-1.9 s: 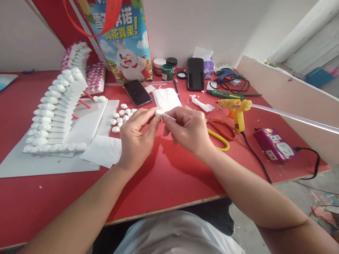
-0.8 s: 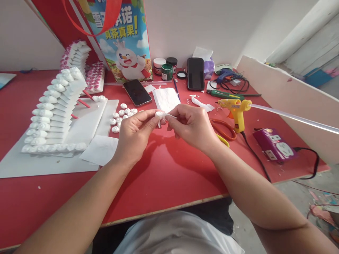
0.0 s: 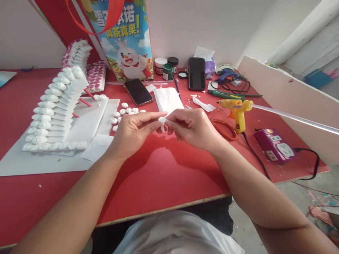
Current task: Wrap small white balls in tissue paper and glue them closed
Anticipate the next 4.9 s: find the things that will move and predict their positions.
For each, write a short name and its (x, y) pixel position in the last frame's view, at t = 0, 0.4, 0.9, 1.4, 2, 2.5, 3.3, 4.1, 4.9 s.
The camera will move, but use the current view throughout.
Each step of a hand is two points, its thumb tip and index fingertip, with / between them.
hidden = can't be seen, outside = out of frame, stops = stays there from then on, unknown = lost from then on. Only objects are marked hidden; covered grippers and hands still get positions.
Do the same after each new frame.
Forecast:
small white ball wrapped in tissue: (163, 121) (161, 116) (161, 118) (161, 117) (161, 115) (160, 114) (167, 122) (166, 122) (156, 122)
left hand: (164, 121)/(167, 118) (162, 116)/(166, 115) (165, 118)/(168, 116) (165, 118)/(168, 114) (166, 117)/(166, 114) (162, 117)/(165, 111) (170, 122)/(171, 124) (168, 121)/(166, 119) (160, 122)/(162, 125)
right hand: (165, 122)/(167, 131) (164, 108)/(172, 125) (166, 112)/(169, 121) (163, 120)/(170, 123) (164, 119)/(169, 124) (164, 117)/(167, 124) (173, 124)/(174, 130) (169, 130)/(168, 127) (171, 116)/(168, 118)

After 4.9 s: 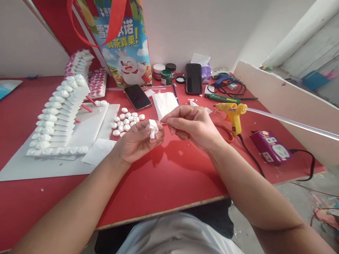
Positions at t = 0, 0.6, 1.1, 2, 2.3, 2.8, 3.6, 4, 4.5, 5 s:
small white ball wrapped in tissue: (153, 127) (158, 126) (159, 127) (163, 128) (162, 125) (163, 126) (160, 126) (153, 123) (152, 116) (154, 119)
yellow hot glue gun: (233, 111) (233, 111) (233, 111) (233, 111) (233, 111) (233, 111) (235, 111) (265, 88) (191, 118) (186, 123)
left hand: (157, 126)/(159, 129) (164, 130)/(160, 126) (165, 129)/(163, 128) (164, 131)/(166, 129) (162, 128)/(164, 125) (167, 126)/(167, 126) (162, 123)/(162, 130) (156, 122)/(156, 124) (153, 116)/(150, 117) (156, 119)/(153, 119)
right hand: (167, 121)/(165, 123) (162, 127)/(164, 128) (160, 128)/(167, 128) (159, 131)/(167, 131) (165, 116)/(168, 122) (168, 122)/(167, 126) (227, 119)/(238, 126) (241, 99)/(236, 103) (181, 125)/(185, 137) (177, 131)/(189, 142)

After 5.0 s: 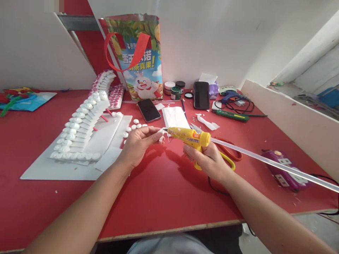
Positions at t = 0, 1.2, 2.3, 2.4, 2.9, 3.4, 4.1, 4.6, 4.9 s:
yellow hot glue gun: (193, 139) (191, 140) (197, 133) (197, 134) (195, 137) (195, 138) (238, 122) (241, 129) (238, 130)
right hand: (183, 145)/(194, 157) (184, 147)/(196, 158) (189, 141)/(196, 156) (189, 141)/(196, 156) (187, 144)/(198, 157) (186, 146)/(197, 158) (225, 127)/(230, 141) (228, 129)/(243, 141) (238, 147)/(244, 144)

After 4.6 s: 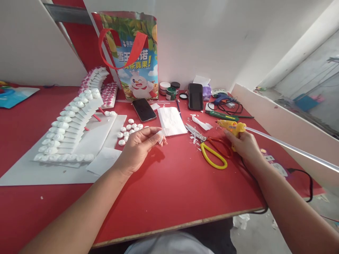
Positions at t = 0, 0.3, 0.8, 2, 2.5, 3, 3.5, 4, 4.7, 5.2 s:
left hand: (164, 134)/(165, 132) (162, 133)/(164, 132) (160, 132)/(162, 132) (163, 133)/(164, 132) (165, 135)/(164, 137) (165, 137)/(160, 139) (165, 135)/(161, 138) (163, 135)/(159, 134) (161, 131)/(160, 133) (161, 132)/(163, 132)
right hand: (221, 129)/(233, 140) (230, 145)/(235, 142) (172, 134)/(163, 121) (170, 139)/(158, 130) (170, 142)/(157, 133) (168, 146)/(158, 136) (168, 145)/(159, 136) (168, 148)/(158, 140) (167, 146)/(159, 139) (174, 139)/(165, 136)

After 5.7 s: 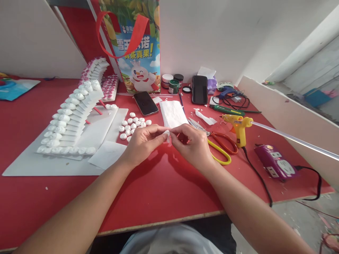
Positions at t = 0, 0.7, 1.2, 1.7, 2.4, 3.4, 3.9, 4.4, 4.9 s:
small white ball wrapped in tissue: (167, 134) (166, 137) (165, 133) (160, 128) (156, 125) (158, 126) (156, 123) stops
yellow hot glue gun: (239, 123) (239, 123) (239, 123) (245, 122) (185, 129) (187, 129) stops
left hand: (172, 134)/(174, 131) (171, 136)/(174, 135) (167, 132)/(170, 132) (161, 127)/(163, 128) (158, 124)/(158, 125) (160, 124)/(161, 124) (158, 123)/(159, 121) stops
right hand: (173, 134)/(170, 137) (173, 136)/(170, 139) (230, 140)/(241, 151) (235, 126)/(239, 135) (179, 134)/(183, 146) (179, 135)/(185, 146) (179, 135)/(187, 148) stops

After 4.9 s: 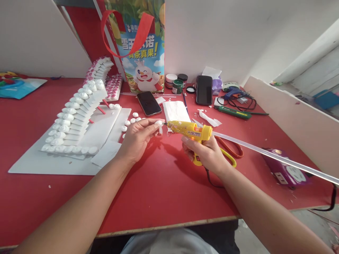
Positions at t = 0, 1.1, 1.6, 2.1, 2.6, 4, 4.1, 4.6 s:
small white ball wrapped in tissue: (159, 124) (161, 126) (163, 127) (166, 128) (164, 128) stops
yellow hot glue gun: (193, 132) (246, 123) (247, 126) (252, 132) (248, 131) (244, 126) stops
left hand: (161, 124)/(162, 123) (164, 125)/(165, 122) (165, 127)/(169, 123) (167, 129)/(169, 126) (165, 129)/(166, 124) stops
right hand: (181, 137)/(191, 152) (234, 122)/(238, 133) (238, 140)/(249, 140) (251, 143)/(256, 149) (245, 141)/(249, 145) (241, 137)/(247, 141) (241, 137)/(247, 142) (243, 143)/(254, 147)

